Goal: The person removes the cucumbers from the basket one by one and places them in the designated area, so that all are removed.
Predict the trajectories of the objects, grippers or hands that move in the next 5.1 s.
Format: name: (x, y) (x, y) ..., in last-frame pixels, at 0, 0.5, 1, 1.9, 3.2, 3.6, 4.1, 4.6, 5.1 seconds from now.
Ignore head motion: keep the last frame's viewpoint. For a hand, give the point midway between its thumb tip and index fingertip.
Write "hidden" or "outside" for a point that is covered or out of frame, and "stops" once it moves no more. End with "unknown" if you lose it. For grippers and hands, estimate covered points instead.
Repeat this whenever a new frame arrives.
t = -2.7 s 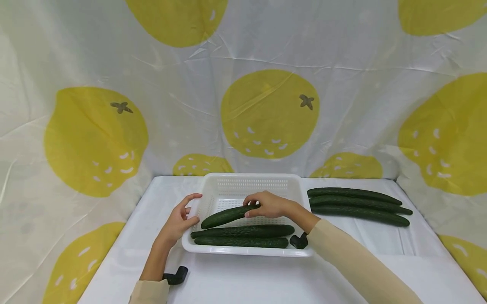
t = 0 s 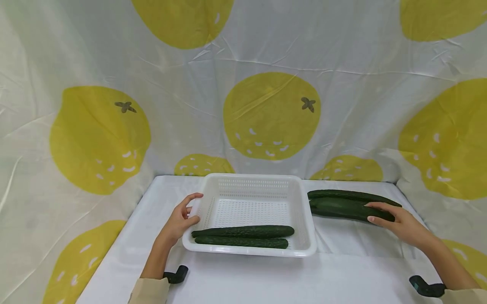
green cucumber: (361, 211) (363, 221) stops
right hand: (364, 212) (359, 221) (356, 222) (339, 207) (271, 193) (252, 195) (244, 200) (239, 217) (243, 230)

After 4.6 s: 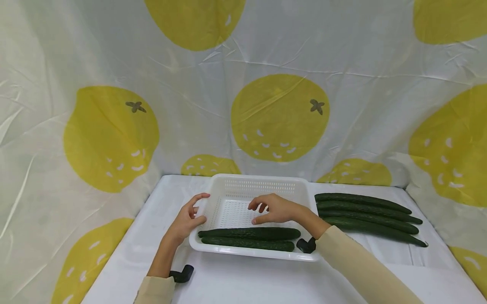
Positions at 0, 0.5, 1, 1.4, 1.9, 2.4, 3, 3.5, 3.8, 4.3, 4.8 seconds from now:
green cucumber: (250, 233) (250, 233) (251, 233) (251, 230) (247, 218) (254, 209) (280, 202) (311, 204) (332, 206) (369, 220) (376, 236)
right hand: (245, 218) (249, 231) (250, 237) (251, 233) (250, 218) (258, 209) (287, 204) (319, 207) (339, 210) (374, 222) (377, 237)

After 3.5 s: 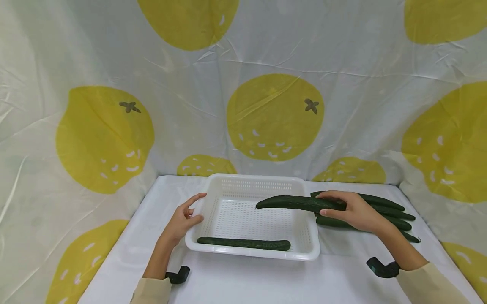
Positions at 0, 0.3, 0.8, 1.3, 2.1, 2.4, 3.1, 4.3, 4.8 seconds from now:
green cucumber: (307, 203) (327, 205) (364, 218) (370, 233) (370, 236) stops
right hand: (314, 206) (334, 209) (369, 219) (371, 234) (365, 236) (360, 228) (340, 206) (264, 214) (244, 226)

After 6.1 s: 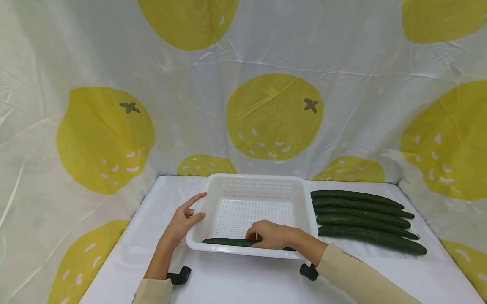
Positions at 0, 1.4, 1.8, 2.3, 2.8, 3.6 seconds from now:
green cucumber: (249, 243) (258, 220) (277, 211) (310, 210) (341, 212) (369, 233)
right hand: (242, 247) (256, 222) (275, 213) (305, 212) (335, 213) (367, 229)

